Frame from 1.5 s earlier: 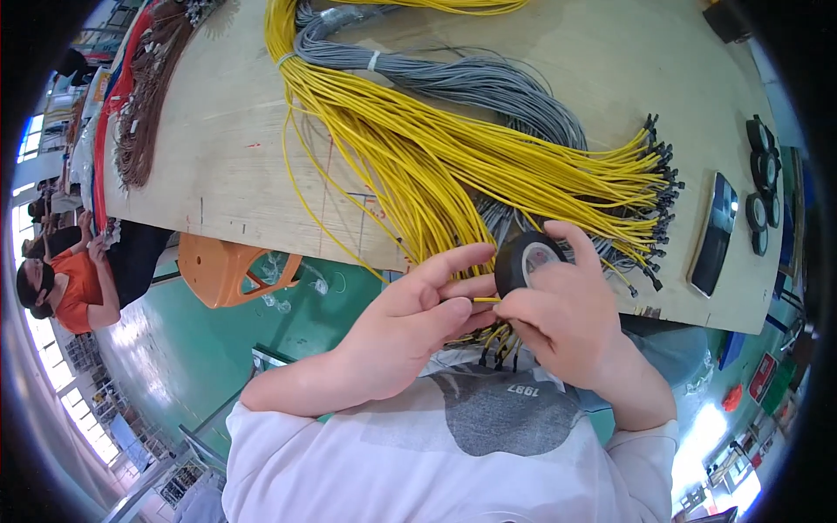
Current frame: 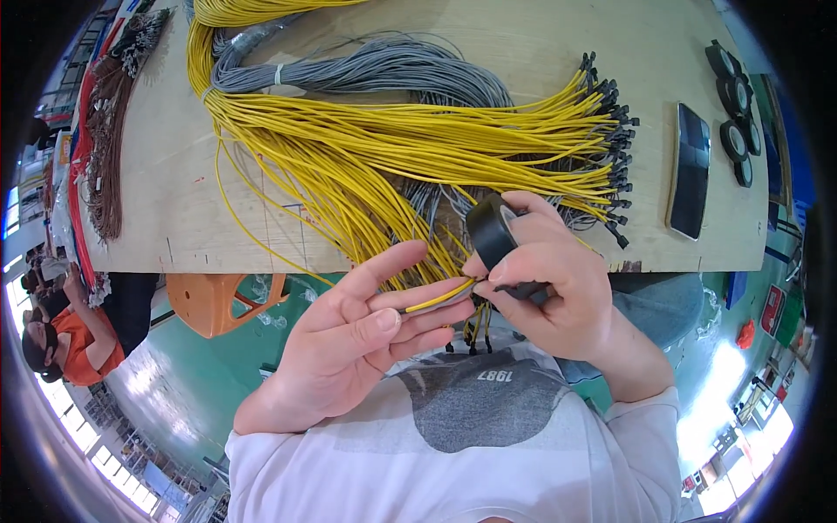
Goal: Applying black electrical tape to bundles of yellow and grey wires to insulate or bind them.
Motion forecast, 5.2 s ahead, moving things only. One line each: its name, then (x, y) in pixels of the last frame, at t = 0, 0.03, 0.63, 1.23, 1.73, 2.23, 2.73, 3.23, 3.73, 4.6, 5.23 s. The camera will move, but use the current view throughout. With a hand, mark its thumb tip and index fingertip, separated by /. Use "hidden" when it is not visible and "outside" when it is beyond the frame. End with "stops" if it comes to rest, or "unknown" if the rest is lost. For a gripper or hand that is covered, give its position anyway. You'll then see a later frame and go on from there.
black electrical tape roll: (493, 231) (492, 231) (517, 244) (497, 225) (491, 225) (476, 230) (476, 228) (467, 240) (519, 351) (475, 322) (454, 337)
yellow and grey wire pair: (438, 302) (439, 301) (439, 294) (438, 298) (439, 295) (433, 288) (437, 294) (450, 289) (469, 281) (446, 297) (448, 277)
left hand: (402, 309)/(419, 244) (402, 310)/(418, 244) (397, 297)/(423, 243) (402, 306)/(424, 246) (401, 302)/(438, 250) (397, 290)/(432, 250) (414, 306)/(429, 252) (442, 295)/(448, 285) (464, 292)/(462, 294) (461, 294)/(461, 294) (429, 283)/(419, 290)
right hand: (492, 293)/(491, 278) (491, 292)/(490, 277) (494, 281)/(512, 303) (500, 288)/(504, 273) (491, 279)/(498, 274) (483, 280)/(472, 270) (489, 282)/(472, 266) (484, 294)/(462, 292) (533, 321)/(509, 316) (473, 283)/(461, 254) (476, 294)/(479, 266)

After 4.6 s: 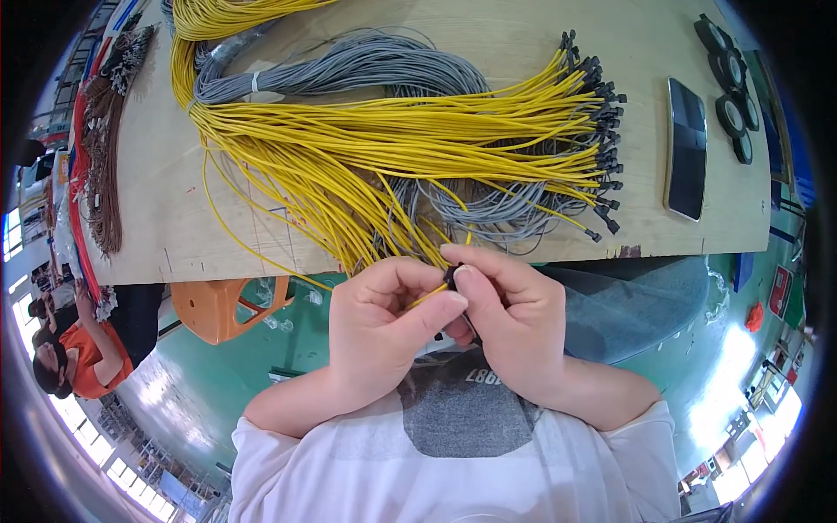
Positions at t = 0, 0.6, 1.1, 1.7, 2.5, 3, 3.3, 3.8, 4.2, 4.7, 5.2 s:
black electrical tape roll: (464, 318) (441, 334) (455, 297) (440, 314) (487, 310) (519, 306) (497, 307) (498, 317) (499, 325) (655, 237) (617, 193)
yellow and grey wire pair: (432, 293) (432, 272) (392, 285) (411, 283) (445, 301) (466, 312) (484, 269) (481, 272) (484, 284) (388, 241) hidden
left hand: (446, 289)/(447, 290) (412, 280)/(403, 288) (423, 278)/(403, 280) (444, 292)/(432, 277) (434, 306)/(440, 294) (466, 289)/(494, 285) (483, 269)/(499, 278) (487, 293)/(471, 285) (468, 292)/(442, 312) (384, 262)/(363, 271) (477, 258)/(490, 234)
right hand: (460, 277)/(447, 248) (463, 288)/(463, 259) (465, 271)/(457, 255) (475, 274)/(468, 260) (408, 257)/(412, 228) (521, 357)/(538, 290) (498, 310)/(499, 277) (492, 314)/(479, 313) (534, 323)/(534, 337) (629, 242)/(642, 228) (596, 217)/(607, 186)

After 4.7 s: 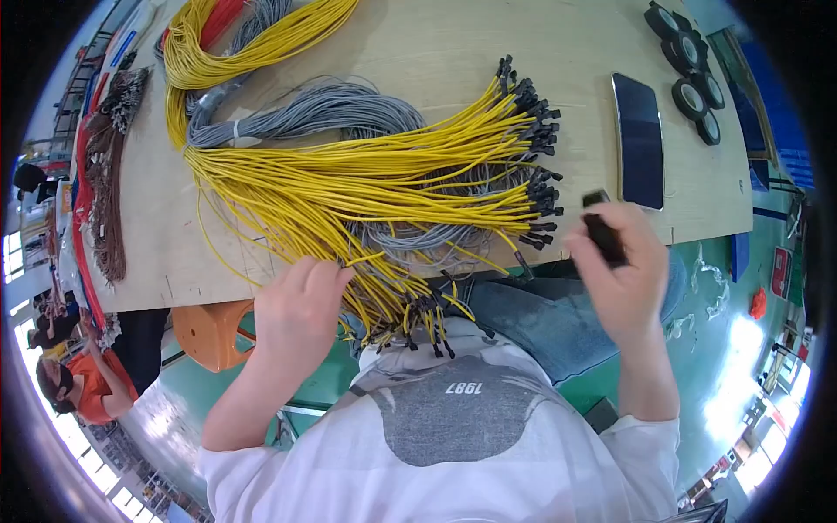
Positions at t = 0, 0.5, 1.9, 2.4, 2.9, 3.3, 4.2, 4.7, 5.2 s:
black electrical tape roll: (603, 229) (560, 194) (582, 190) (592, 163) (513, 211) (458, 243) (375, 233) (382, 233) (382, 235)
yellow and grey wire pair: hidden hidden (520, 209) (534, 173) (441, 259) (377, 296) (355, 290) (358, 296) (358, 300)
left hand: (351, 280)/(332, 289) (428, 270)/(433, 246) (492, 212)/(498, 198) (507, 211)/(520, 189) (466, 319)/(472, 308) (348, 305)/(349, 291) (331, 293)/(357, 248) (330, 302)/(355, 254) (331, 306)/(354, 264)
right hand: (578, 239)/(587, 222) (543, 220)/(547, 188) (557, 217)/(568, 183) (567, 176)/(584, 143) (507, 256)/(503, 240) (454, 301)/(443, 280) (396, 283)/(370, 270) (407, 285)/(376, 275) (411, 283)/(376, 275)

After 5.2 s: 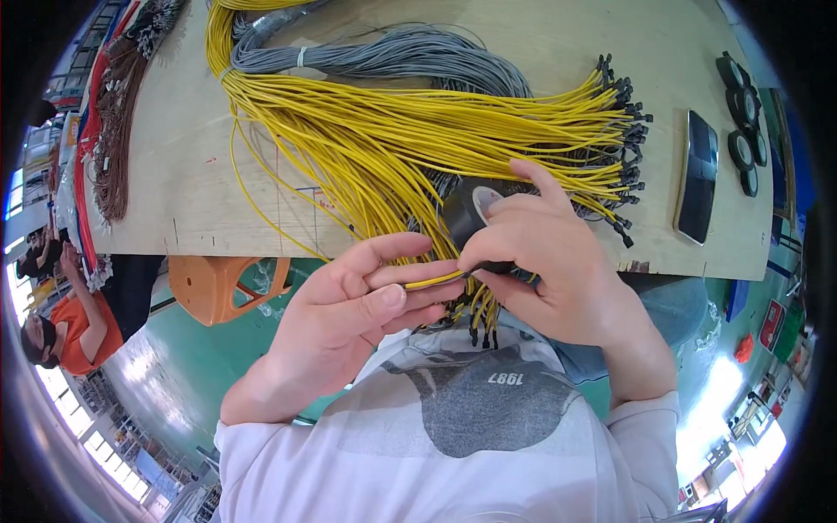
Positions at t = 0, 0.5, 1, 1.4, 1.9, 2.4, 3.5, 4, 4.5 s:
black electrical tape roll: (475, 213) (468, 214) (498, 351) (478, 318) (468, 297) (459, 287) hidden hidden (557, 310)
yellow and grey wire pair: (433, 281) (436, 274) (461, 262) (460, 271) (463, 262) (453, 256) hidden hidden (517, 275)
left hand: (405, 285)/(425, 238) (425, 289)/(429, 270) (451, 270)/(450, 267) (450, 278)/(450, 273) (457, 267)/(452, 272) (446, 260)/(433, 272) (373, 204)/(382, 178) (432, 261)/(446, 249) (514, 256)/(534, 262)
right hand: (491, 271)/(467, 258) (478, 276)/(454, 269) (513, 314)/(483, 299) (484, 279)/(462, 263) (480, 268)/(465, 233) (484, 266)/(490, 253) (409, 214)/(398, 203) (483, 186)/(478, 154) (557, 299)/(560, 269)

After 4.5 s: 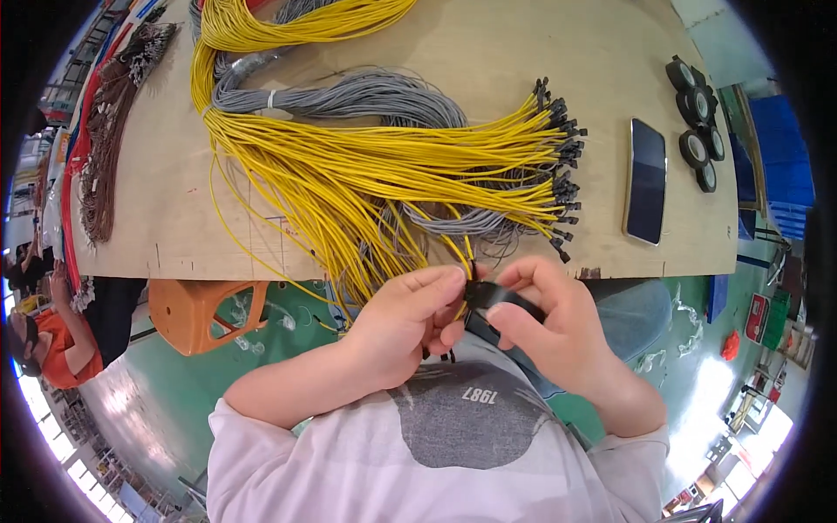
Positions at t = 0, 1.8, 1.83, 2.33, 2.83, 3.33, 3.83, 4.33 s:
black electrical tape roll: (504, 318) (528, 214) (527, 213) (522, 173) (486, 280) (522, 226) (544, 341) (424, 296)
yellow and grey wire pair: (466, 290) (375, 263) (377, 261) hidden hidden hidden hidden hidden
left hand: (460, 272)/(482, 277) (359, 285)/(344, 289) (359, 286)/(344, 290) (427, 298)/(435, 288) (435, 282)/(461, 264) (470, 278)/(477, 253) (443, 332)/(459, 309) (425, 350)/(454, 320)
right hand: (500, 306)/(504, 280) (500, 255)/(502, 234) (500, 250)/(500, 228) (506, 209)/(502, 185) (491, 330)/(475, 328) (516, 237)/(540, 207) (564, 377)/(554, 331) (512, 364)/(404, 214)

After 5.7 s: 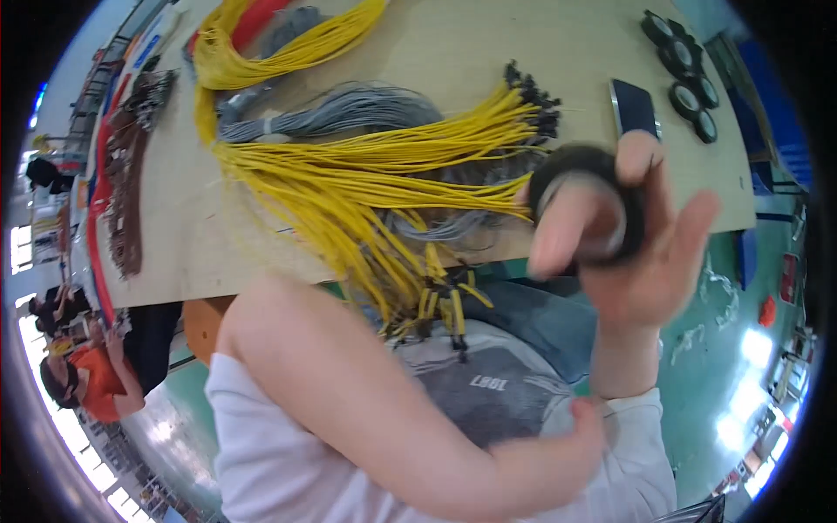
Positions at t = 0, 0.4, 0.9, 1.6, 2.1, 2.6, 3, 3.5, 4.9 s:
black electrical tape roll: (585, 207) (544, 183) (576, 133) (765, 354) (559, 192) (564, 99) (648, 202) (580, 195) (444, 242)
yellow and grey wire pair: hidden hidden hidden hidden hidden hidden hidden (533, 207) (410, 277)
yellow wire bundle with black connectors: (386, 163) (401, 162) (396, 146) (383, 156) (384, 165) (397, 159) (417, 171) (394, 167) (394, 167)
left hand: (536, 445)/(562, 422) (472, 353)/(483, 284) (428, 345)/(434, 309) (496, 122)/(500, 68) (496, 162)/(503, 113) (506, 187)/(501, 149) (526, 233)/(547, 209) (524, 197)/(523, 181) (399, 282)/(404, 265)
right hand: (730, 194)/(616, 163) (527, 226)/(517, 204) (556, 179)/(560, 134) (770, 280)/(681, 232) (525, 251)/(531, 210) (561, 176)/(548, 129) (622, 218)/(645, 190) (553, 224)/(552, 208) (431, 300)/(432, 292)

